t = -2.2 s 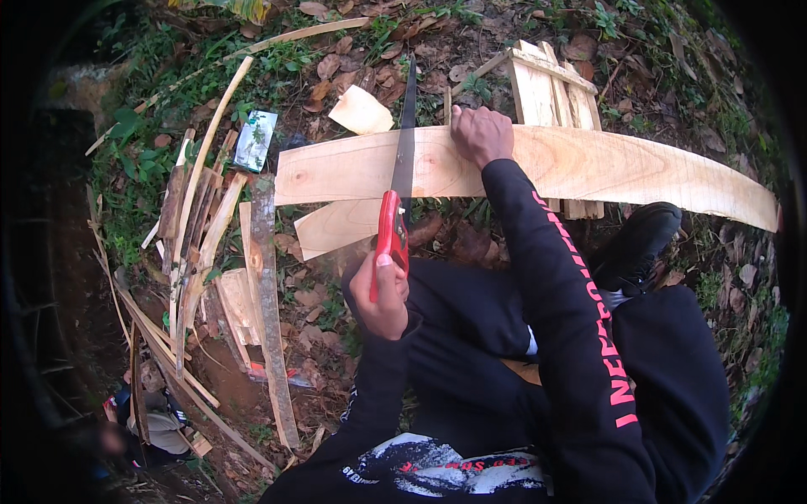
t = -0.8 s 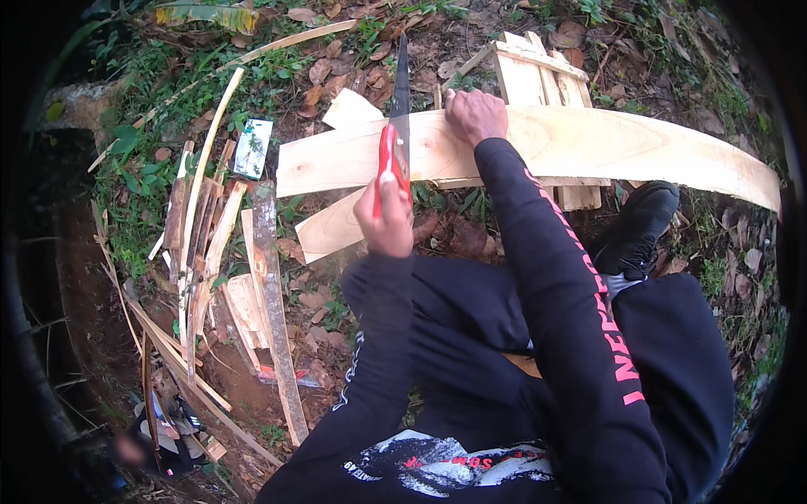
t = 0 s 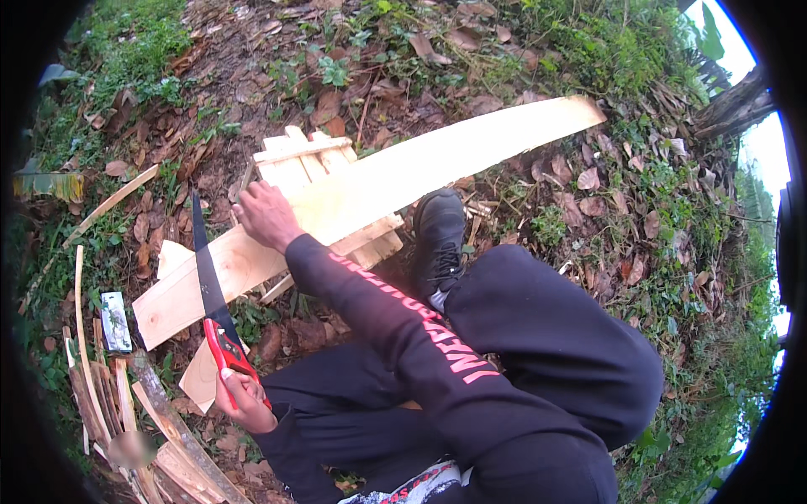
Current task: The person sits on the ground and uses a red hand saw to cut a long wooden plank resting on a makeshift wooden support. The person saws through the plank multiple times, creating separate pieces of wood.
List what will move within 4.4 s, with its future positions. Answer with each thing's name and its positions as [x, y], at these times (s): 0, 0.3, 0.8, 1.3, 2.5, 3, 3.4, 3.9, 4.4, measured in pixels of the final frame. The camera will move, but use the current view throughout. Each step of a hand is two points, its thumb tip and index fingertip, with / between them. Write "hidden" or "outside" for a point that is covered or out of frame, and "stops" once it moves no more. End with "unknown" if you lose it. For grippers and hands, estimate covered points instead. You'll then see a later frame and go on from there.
red-handled hand saw: [214, 309] [200, 337] [183, 435] [169, 413] [150, 273] [169, 260] [165, 253] [177, 277] [165, 265]
left hand: [221, 370]/[242, 384] [217, 393]/[234, 402] [214, 462]/[224, 455] [212, 452]/[219, 450] [162, 301]/[176, 315] [181, 310]/[195, 315] [177, 286]/[189, 293] [194, 317]/[204, 324] [187, 305]/[193, 312]
right hand: [236, 205]/[246, 201] [423, 78]/[434, 74] [255, 283]/[287, 242] [180, 293]/[193, 283] [190, 228]/[206, 231] [200, 211]/[215, 221] [197, 219]/[212, 227] [199, 217]/[213, 222] [193, 205]/[207, 211]

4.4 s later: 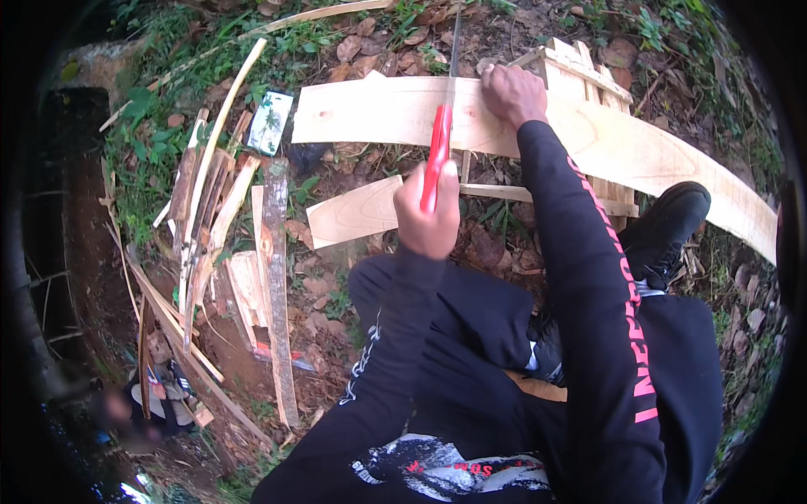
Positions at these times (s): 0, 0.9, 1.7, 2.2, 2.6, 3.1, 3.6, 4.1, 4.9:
red-handled hand saw: [445, 113] [368, 171] [470, 193] [468, 174] [470, 184] [458, 184] [472, 171] [468, 147] [472, 171]
left hand: [448, 178]/[445, 190] [379, 231]/[381, 244] [449, 277]/[455, 272] [457, 252]/[456, 241] [460, 273]/[460, 257] [443, 278]/[443, 253] [458, 257]/[462, 246] [459, 218]/[460, 211] [461, 261]/[459, 243]
right hand: [490, 71]/[498, 87] [460, 104]/[479, 121] [516, 80]/[517, 94] [507, 82]/[512, 98] [511, 78]/[511, 96] [507, 76]/[509, 93] [511, 78]/[511, 94] [511, 79]/[511, 94] [518, 79]/[519, 91]

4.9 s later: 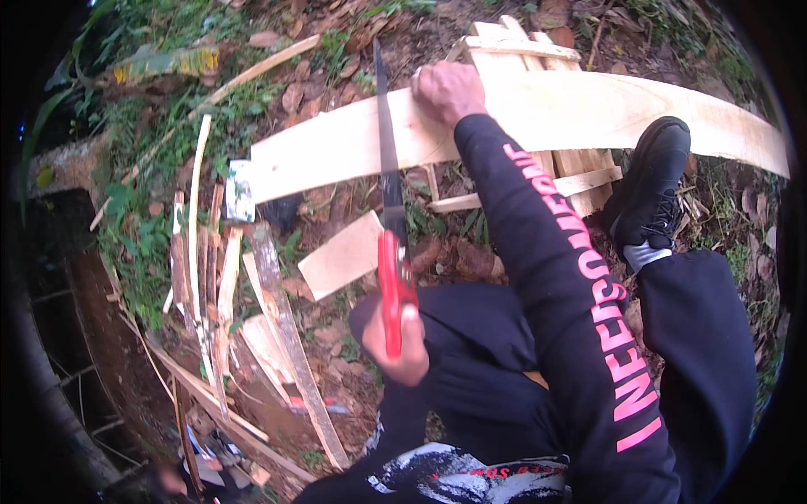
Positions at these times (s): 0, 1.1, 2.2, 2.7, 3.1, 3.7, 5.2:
red-handled hand saw: [392, 212] [370, 152] [391, 192] [389, 215] [239, 395] [363, 351] [277, 422]
left hand: [406, 312]/[402, 291] [385, 221]/[389, 224] [411, 282]/[412, 266] [418, 310]/[415, 303] [310, 475]/[320, 466] [358, 401]/[371, 407] [311, 471]/[330, 467]
right hand: [424, 80]/[433, 91] [408, 79]/[418, 91] [417, 78]/[425, 88] [407, 76]/[422, 93] [472, 162]/[475, 136] [640, 271]/[634, 254] [477, 210]/[490, 151]

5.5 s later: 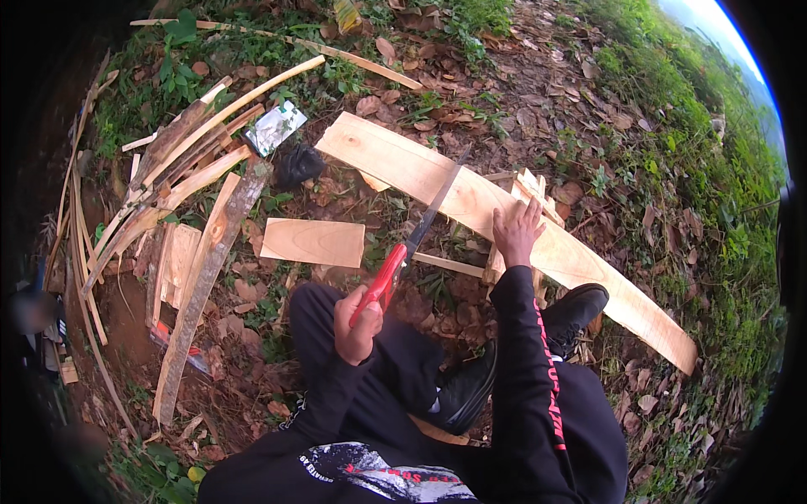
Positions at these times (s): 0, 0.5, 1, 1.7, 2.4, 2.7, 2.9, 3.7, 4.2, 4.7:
red-handled hand saw: [412, 239] [434, 204] [435, 203] [463, 178] [485, 177] [485, 192] [497, 160] [497, 194] [487, 196] [476, 185]
left hand: [377, 300]/[376, 313] [385, 261]/[387, 274] [385, 253]/[394, 265] [438, 212]/[439, 225] [461, 208]/[462, 222] [465, 225]/[465, 238] [480, 184]/[478, 200] [478, 225]/[477, 241] [470, 234]/[469, 243] [463, 222]/[461, 230]
right hand: [499, 210]/[522, 202] [497, 158]/[497, 169] [501, 151]/[502, 171] [501, 154]/[500, 172] [512, 158]/[509, 174] [516, 157]/[512, 175] [510, 156]/[507, 173] [516, 160]/[511, 176] [516, 156]/[513, 172] [505, 153]/[505, 172]

